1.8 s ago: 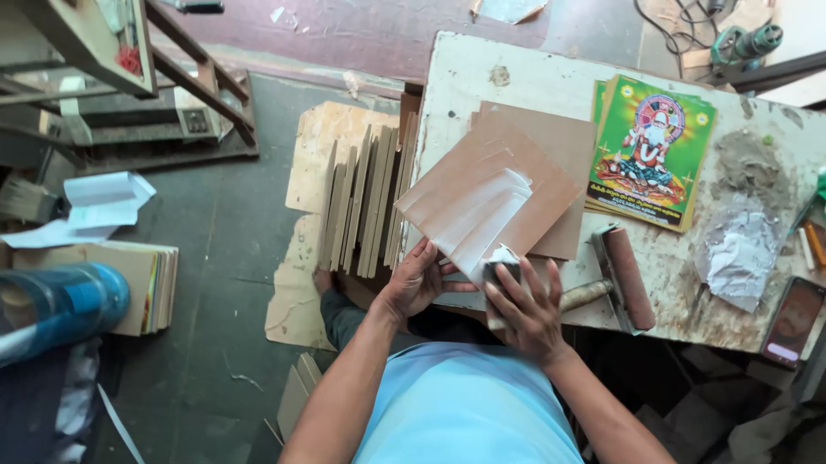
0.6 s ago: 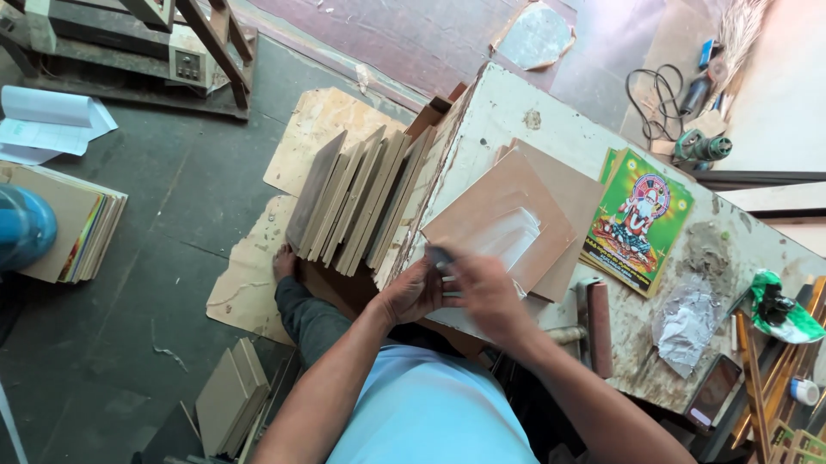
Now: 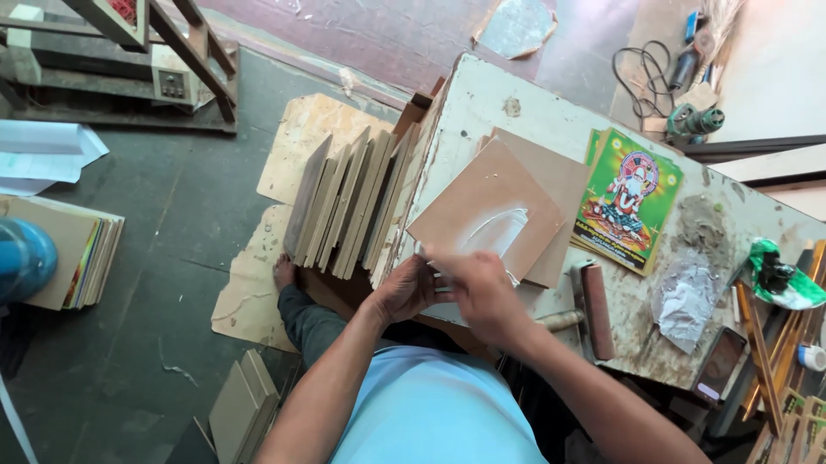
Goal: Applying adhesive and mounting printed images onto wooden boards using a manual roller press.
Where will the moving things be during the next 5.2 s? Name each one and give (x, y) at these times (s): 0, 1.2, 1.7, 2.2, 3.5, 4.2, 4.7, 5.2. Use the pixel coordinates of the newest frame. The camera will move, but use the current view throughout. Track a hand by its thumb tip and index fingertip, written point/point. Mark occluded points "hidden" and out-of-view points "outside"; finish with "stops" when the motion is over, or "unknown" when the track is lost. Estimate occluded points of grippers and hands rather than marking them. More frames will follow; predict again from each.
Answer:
brown wooden board: (487, 210) (485, 210) (486, 207) (486, 217) (492, 221) (489, 220) (492, 218) (510, 219)
small dark glue scraper: (438, 264) (436, 263) (442, 250) (479, 239) hidden (548, 223) (476, 320) (641, 347)
left hand: (424, 245)/(456, 246) (424, 243)/(455, 252) (416, 241)/(455, 245) (421, 243)/(457, 244) (424, 243)/(458, 245) (424, 249)/(459, 249) (430, 253)/(456, 248) (443, 259)/(449, 247)
right hand: (456, 271)/(447, 257) (456, 273)/(438, 249) (472, 261)/(462, 252) (497, 249)/(490, 228) (560, 306)/(548, 279) (553, 247)/(552, 234) (504, 331)/(483, 310) (682, 373)/(674, 351)

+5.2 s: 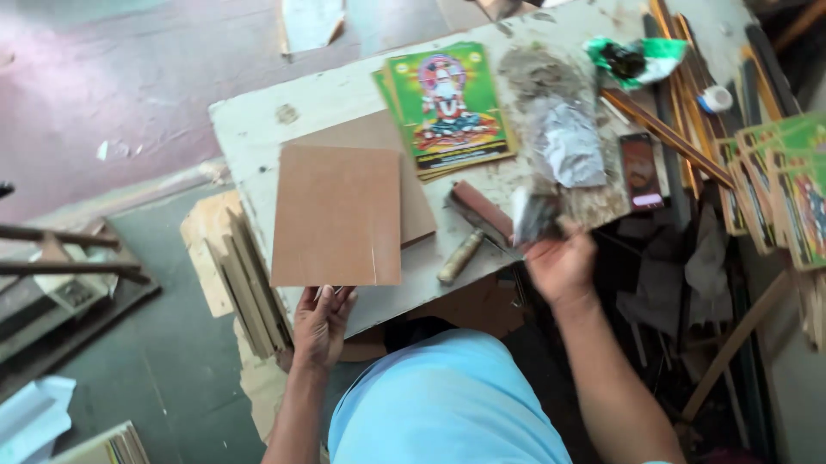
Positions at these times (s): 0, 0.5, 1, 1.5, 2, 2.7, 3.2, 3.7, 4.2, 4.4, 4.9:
brown wooden board: (338, 215) (358, 213) (356, 214) (356, 218) (346, 215) (359, 248) stops
small dark glue scraper: (534, 217) (562, 181) stops
green printed picture of a saint: (448, 106) (448, 106) (448, 106) (443, 126) (440, 73) (346, 163) (332, 173) (322, 160) (339, 174) stops
left hand: (326, 286)/(327, 270) (354, 287)/(362, 287) (346, 284)/(366, 288) (346, 289)/(367, 292) (343, 289)/(361, 286) (289, 244)/(294, 236) (302, 249)/(302, 249) (301, 244)/(302, 243) (312, 252)/(309, 254) stops
right hand: (567, 217)/(550, 204) (574, 198)/(568, 177) (480, 164)/(515, 152) (497, 164)/(514, 164) (509, 126)/(512, 128) (420, 221)/(422, 219) (410, 217)/(413, 215) (407, 197)/(408, 195) (418, 216)/(424, 215) stops

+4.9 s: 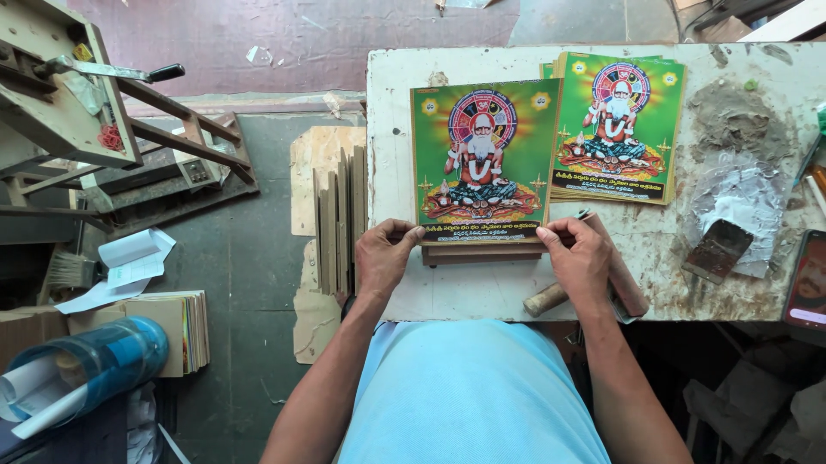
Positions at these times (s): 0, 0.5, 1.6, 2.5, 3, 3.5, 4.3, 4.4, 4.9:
green printed picture of a saint: (483, 161) (481, 160) (477, 171) (473, 170) (475, 176) (488, 167) stops
hand roller with wooden handle: (617, 275) (617, 275) (617, 275) (617, 275) (617, 275) (617, 275) (591, 298) (562, 284) (525, 168)
left hand: (421, 230)/(415, 230) (420, 229)/(414, 229) (421, 235)/(414, 240) (411, 126)/(403, 131) (412, 116)/(406, 122) (427, 221)/(410, 195) (435, 228)/(422, 207) (434, 233)/(417, 209) (435, 225)/(421, 195)
right hand: (542, 230)/(547, 231) (540, 228)/(546, 230) (539, 234)/(543, 236) (535, 117)/(543, 123) (541, 116)/(542, 124) (581, 277)/(584, 272) (631, 285)/(640, 275) (588, 264)/(598, 242) (540, 130)/(537, 140)

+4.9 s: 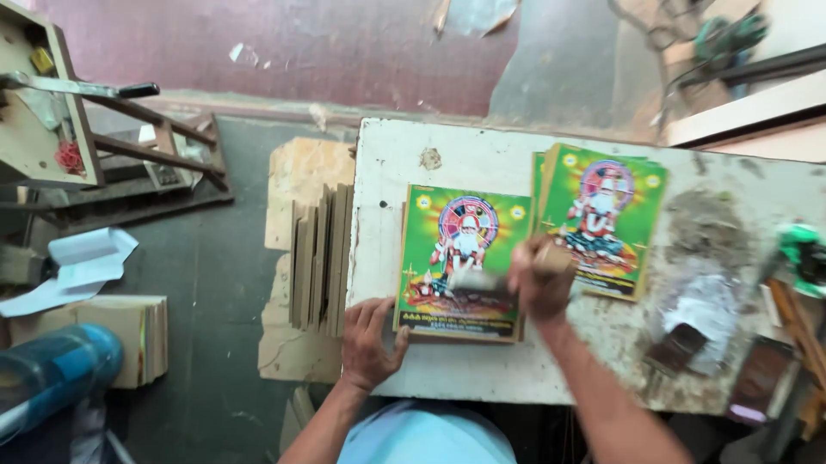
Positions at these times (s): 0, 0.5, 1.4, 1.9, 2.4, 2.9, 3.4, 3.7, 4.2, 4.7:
hand roller with wooden handle: (503, 284) (493, 306) (474, 221) (464, 375) (459, 364) (454, 249) (435, 401) (424, 390) (443, 303) (470, 196)
left hand: (404, 327)/(392, 297) (404, 341)/(393, 311) (410, 334)/(398, 305) (398, 371)/(377, 318) (433, 373)/(369, 316) (437, 353)/(365, 308) (435, 362)/(350, 333) (439, 366)/(356, 328) (435, 365)/(375, 317) (428, 361)/(410, 319)
right hand: (523, 249)/(518, 258) (513, 278)/(509, 290) (496, 173)/(498, 195) (471, 339)/(477, 345) (462, 310)/(468, 312) (470, 210)/(474, 222) (399, 371)/(406, 375) (405, 362)/(414, 358) (425, 257)/(432, 262) (492, 163)/(494, 170)

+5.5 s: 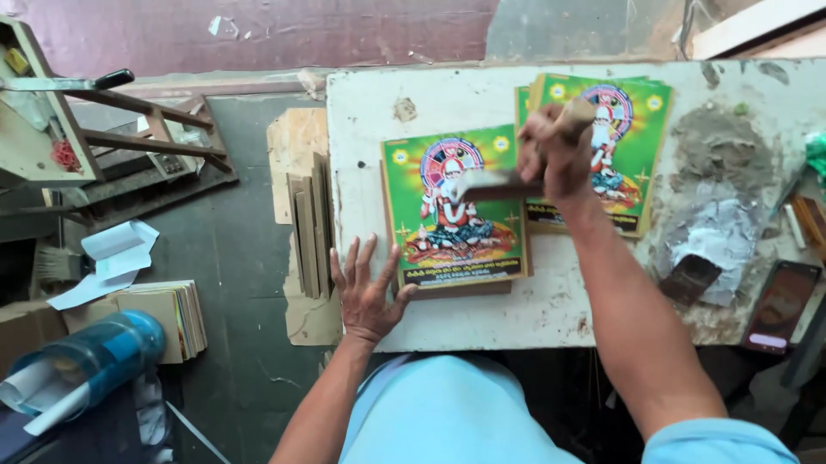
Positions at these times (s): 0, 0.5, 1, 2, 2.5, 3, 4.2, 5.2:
brown wooden board: hidden hidden (446, 199) outside outside outside outside outside
green printed picture of a saint: (454, 206) (454, 206) (443, 192) outside outside outside outside outside
hand roller with wooden handle: (510, 180) (524, 297) (578, 349) (546, 343) stops
metal press crank handle: hidden hidden hidden hidden hidden (375, 454) hidden (438, 438)
left hand: (417, 285)/(399, 246) (424, 296)/(399, 251) (396, 258)/(384, 253) outside outside outside outside outside
right hand: (535, 119)/(533, 135) (528, 258)/(525, 266) (566, 351)/(575, 346) outside/(409, 461) outside outside (402, 351)/(395, 344) (425, 428)/(419, 414)

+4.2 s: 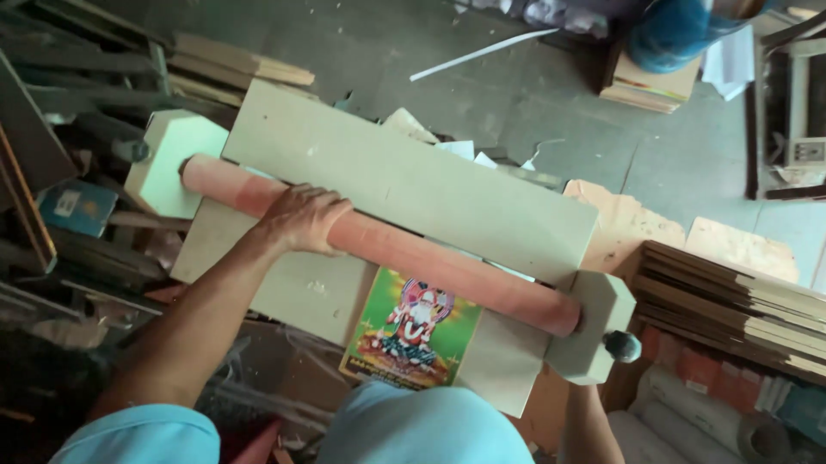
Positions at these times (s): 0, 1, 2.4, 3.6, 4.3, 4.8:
brown wooden board: (413, 325) (412, 310) (442, 170) (366, 205) outside hidden
green printed picture of a saint: (413, 325) (418, 308) (444, 169) (360, 230) outside outside
long red press roller: (381, 242) (342, 232) (353, 212) hidden hidden hidden
metal press crank handle: hidden (602, 420) hidden (525, 463) (552, 391) (552, 391)
left hand: (339, 258)/(347, 208) (438, 287)/(429, 239) (418, 158)/(384, 107) (349, 274)/(357, 256) (518, 438)/(529, 431) (480, 338)/(501, 316)
right hand: (587, 335)/(587, 324) (560, 375)/(575, 372) (583, 302)/(588, 299) outside outside outside

